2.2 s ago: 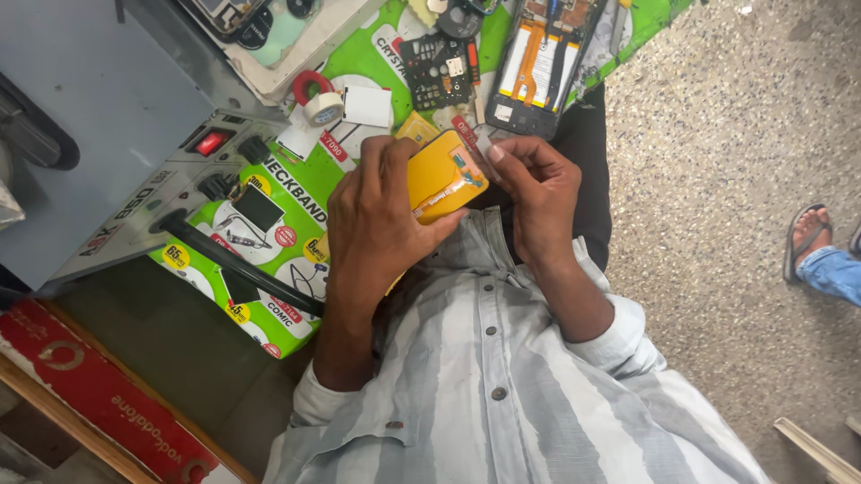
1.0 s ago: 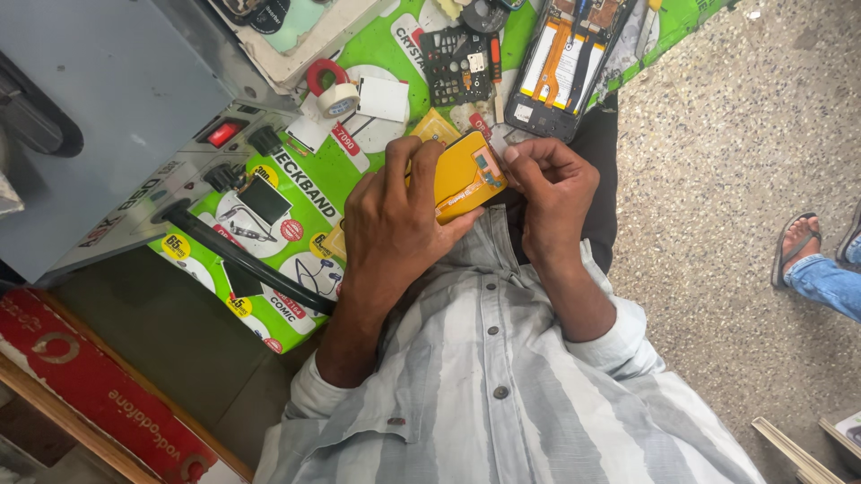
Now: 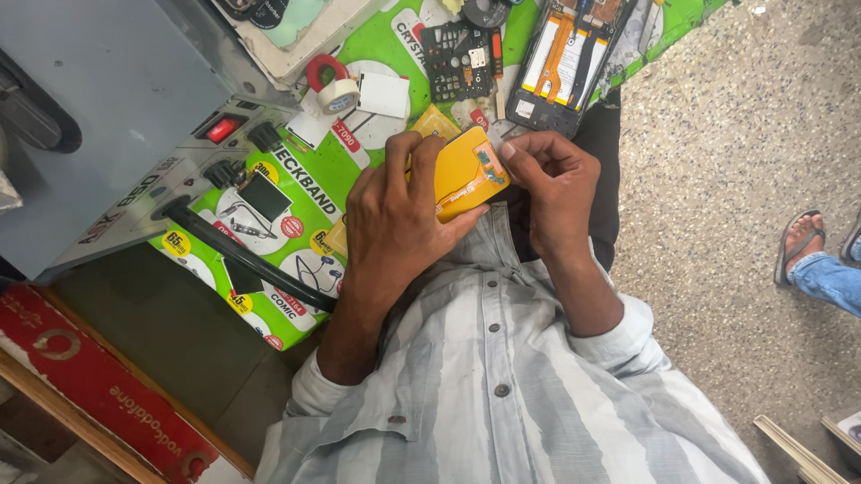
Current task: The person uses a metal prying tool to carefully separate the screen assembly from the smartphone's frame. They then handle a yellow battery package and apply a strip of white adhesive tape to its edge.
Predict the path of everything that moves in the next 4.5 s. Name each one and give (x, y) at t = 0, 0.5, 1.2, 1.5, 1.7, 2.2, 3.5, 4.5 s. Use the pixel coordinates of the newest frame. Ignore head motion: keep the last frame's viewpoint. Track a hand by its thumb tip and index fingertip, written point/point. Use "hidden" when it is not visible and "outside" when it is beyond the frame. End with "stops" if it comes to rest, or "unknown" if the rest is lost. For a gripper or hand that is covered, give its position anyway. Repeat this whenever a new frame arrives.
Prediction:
right hand: (508, 150)/(509, 148) (507, 152)/(506, 148) (505, 158)/(503, 149) (521, 159)/(508, 148) (526, 170)/(519, 154) (517, 175)/(520, 161) (522, 168)/(522, 162) (512, 192)/(523, 177)

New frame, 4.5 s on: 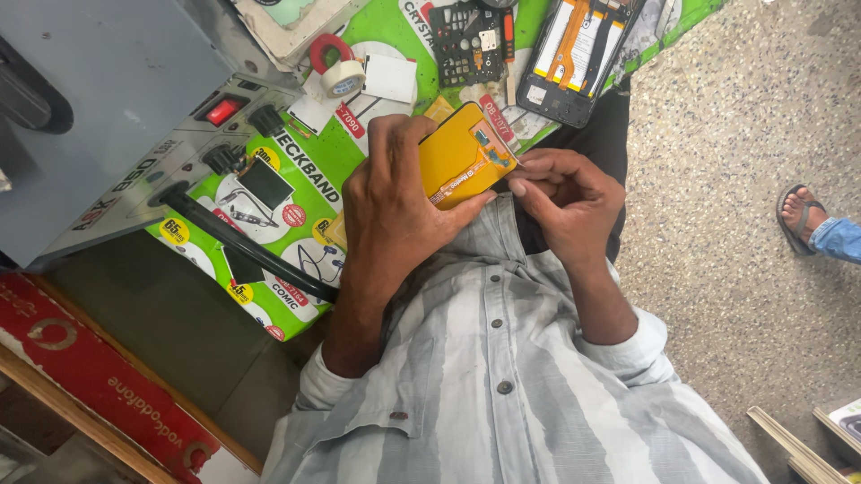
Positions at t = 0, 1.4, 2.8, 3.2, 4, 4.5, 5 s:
yellow-backed phone screen panel: (452, 160) (462, 186) (473, 217) (475, 221) (476, 215) stops
strip of white adhesive tape: (500, 138) (514, 170) (527, 204) (530, 209) (525, 204) (520, 199) (521, 197)
left hand: (486, 198)/(430, 124) (491, 217)/(448, 148) (490, 225)/(459, 192) (496, 227)/(463, 196) (492, 224)/(458, 197) (486, 224)/(450, 195) (485, 229)/(455, 191)
right hand: (520, 180)/(532, 164) (553, 151)/(533, 170) (554, 221)/(554, 207) (560, 224)/(557, 211) (557, 217)/(550, 202) (549, 220)/(546, 197) (547, 208)/(544, 179)

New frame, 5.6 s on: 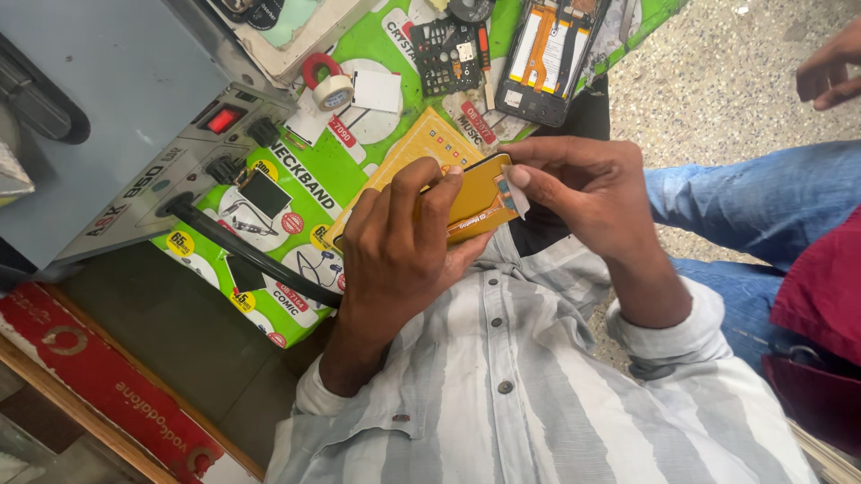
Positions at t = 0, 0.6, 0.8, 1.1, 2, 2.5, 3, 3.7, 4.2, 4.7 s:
yellow-backed phone screen panel: (465, 202) (446, 188) (441, 198) (445, 195) (326, 174) (329, 168) (311, 151) stops
strip of white adhesive tape: (515, 192) (491, 171) (488, 187) hidden hidden hidden hidden hidden hidden hidden
grey and black smartphone frame: hidden hidden hidden hidden outside outside (374, 205) (310, 232) (282, 236) (274, 230)
left hand: (482, 227)/(453, 176) (469, 217)/(426, 157) (462, 234)/(431, 163) (457, 262)/(433, 151) (343, 221)/(284, 148) (367, 221)/(294, 137) (357, 197)/(318, 100) (268, 210)/(283, 119) (198, 223)/(247, 123) (207, 220)/(237, 118)
right hand: (516, 174)/(509, 151) (500, 217)/(495, 144) (496, 221)/(482, 168) (491, 169)/(476, 143) outside outside (436, 217)/(433, 207) (453, 83)/(458, 81) outside unknown

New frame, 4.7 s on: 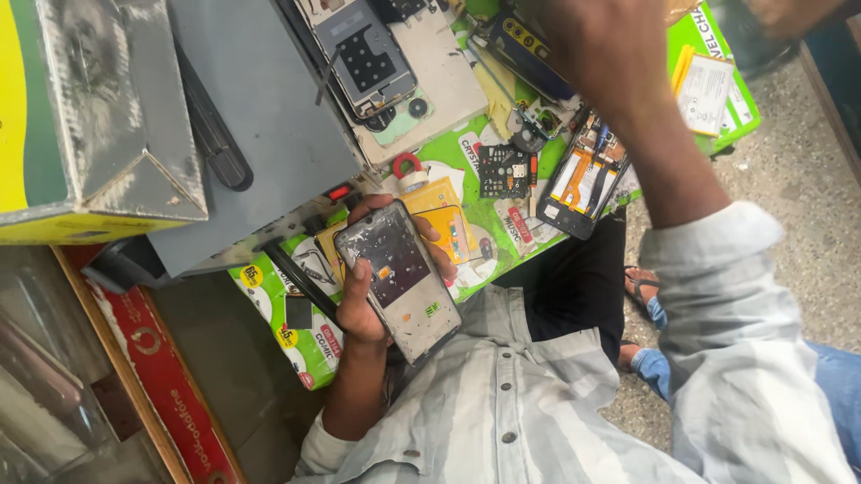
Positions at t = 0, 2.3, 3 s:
grey and black smartphone frame: (398, 281) (404, 270) (427, 281)
left hand: (362, 265)/(387, 196) (399, 268)/(378, 200) (352, 261)/(426, 197)

